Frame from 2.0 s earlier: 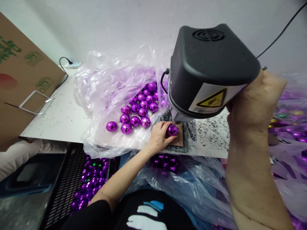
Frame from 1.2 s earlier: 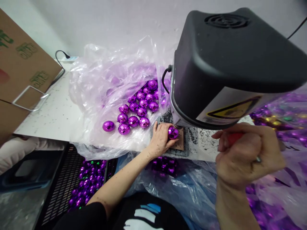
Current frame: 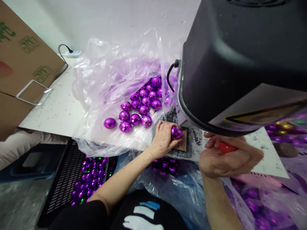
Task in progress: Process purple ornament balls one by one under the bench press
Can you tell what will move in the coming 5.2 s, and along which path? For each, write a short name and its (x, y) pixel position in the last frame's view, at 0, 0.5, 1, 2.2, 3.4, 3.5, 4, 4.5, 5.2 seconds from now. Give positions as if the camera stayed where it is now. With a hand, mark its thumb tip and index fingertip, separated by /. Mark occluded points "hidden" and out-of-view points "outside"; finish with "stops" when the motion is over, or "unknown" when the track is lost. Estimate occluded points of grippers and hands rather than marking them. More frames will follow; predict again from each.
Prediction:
purple ornament ball: (176, 133) (171, 138) hidden hidden hidden hidden hidden hidden hidden
purple ornament ball: (147, 121) (147, 121) (147, 121) (166, 129) (176, 132) (175, 132) (176, 132) (176, 132) (165, 163)
press lever with red grip: (227, 148) outside hidden outside (257, 139) (247, 143) (233, 147) (223, 147) (258, 130)
left hand: (180, 138)/(176, 127) (177, 146)/(172, 130) (164, 161)/(162, 141) (168, 131)/(165, 122) (180, 137)/(175, 127) (180, 137)/(175, 127) (181, 137)/(176, 125) (180, 137)/(175, 127) (172, 174)/(170, 152)
right hand: (245, 148)/(221, 140) outside/(256, 102) outside/(255, 98) outside/(255, 100) (270, 128)/(239, 127) (253, 135)/(232, 131) (241, 145)/(226, 136) (231, 146)/(221, 137) outside/(251, 103)

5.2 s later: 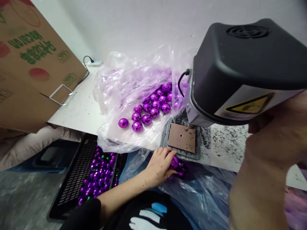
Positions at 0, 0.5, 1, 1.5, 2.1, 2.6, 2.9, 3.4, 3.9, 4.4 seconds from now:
purple ornament ball: (154, 112) (156, 111) (175, 131) (179, 132) (181, 133) (176, 129) (182, 132) (175, 132) (175, 130) (182, 133)
press lever with red grip: (262, 127) (299, 106) (296, 103) (286, 99) (282, 102) (281, 99) (281, 100) (282, 100) (303, 76) (302, 75)
left hand: (180, 173)/(179, 151) (159, 116)/(157, 107) (178, 136)/(176, 123) (182, 137)/(180, 125) (186, 137)/(181, 126) (178, 131)/(176, 123) (184, 137)/(181, 125) (178, 136)/(173, 126) (178, 133)/(173, 124) (186, 138)/(182, 127)
right hand: outside/(255, 104) outside/(254, 106) outside/(255, 106) outside/(257, 106) outside/(257, 108) outside/(264, 111) outside/(264, 112) outside/(263, 111) outside/(274, 95) outside/(274, 96)

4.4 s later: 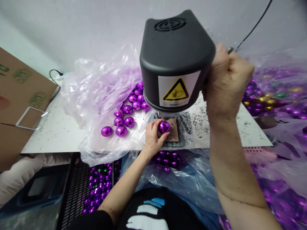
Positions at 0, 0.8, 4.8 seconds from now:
purple ornament ball: (121, 132) (121, 132) (158, 132)
left hand: (169, 131)/(163, 121) (171, 131)/(165, 121) (160, 136)/(156, 127)

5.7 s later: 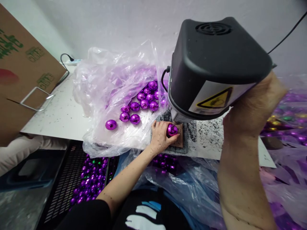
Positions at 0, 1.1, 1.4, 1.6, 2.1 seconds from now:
press lever with red grip: (269, 70) (220, 139) (219, 139) (216, 138) (248, 111)
right hand: (272, 55)/(229, 86) (214, 129)/(211, 126) (214, 131)/(211, 126) (210, 132)/(209, 125) (244, 100)/(223, 108)

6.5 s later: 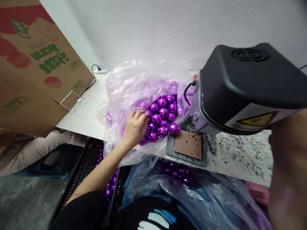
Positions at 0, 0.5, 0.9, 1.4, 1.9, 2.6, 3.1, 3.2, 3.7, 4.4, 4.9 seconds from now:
purple ornament ball: (174, 129) (175, 126) (174, 140) (178, 139) (187, 139) (183, 134) (190, 139) stops
press lever with red grip: hidden (301, 95) (302, 95) (305, 93) (303, 95) (306, 94) outside (305, 95) (287, 132) (248, 150) (241, 150)
left hand: (148, 119)/(152, 114) (178, 129)/(178, 118) (169, 130)/(181, 138) (179, 136)/(178, 133) (192, 146)/(189, 132) (187, 137)/(184, 129) (194, 145)/(190, 133) (194, 145)/(191, 133) (194, 146)/(192, 134) stops

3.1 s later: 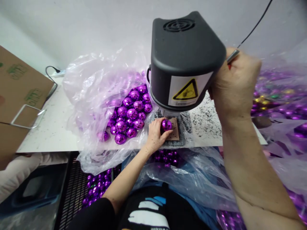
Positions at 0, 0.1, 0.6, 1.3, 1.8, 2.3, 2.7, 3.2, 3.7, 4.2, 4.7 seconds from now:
purple ornament ball: (132, 114) (132, 114) (132, 114) (132, 114) (132, 114) (132, 114) (132, 114) (158, 129) (165, 127) (168, 127) (168, 127)
press lever with red grip: (229, 63) (229, 63) (221, 100) (203, 123) (200, 125) (214, 108) (234, 85) hidden hidden hidden (212, 113)
left hand: (171, 130)/(165, 120) (171, 130)/(166, 120) (171, 131)/(167, 121) (171, 132)/(167, 121) (172, 131)/(168, 119) (170, 163)/(165, 142) (145, 127)/(141, 117) (162, 133)/(157, 124) (169, 129)/(165, 120) (173, 129)/(167, 121) (173, 129)/(167, 122)
right hand: (211, 44)/(216, 76) (210, 46)/(215, 76) (220, 84)/(212, 100) (203, 121)/(196, 118) (200, 125)/(194, 122) (223, 82)/(208, 94) (230, 68)/(211, 89) (226, 44)/(210, 75) (225, 44)/(209, 74) unknown

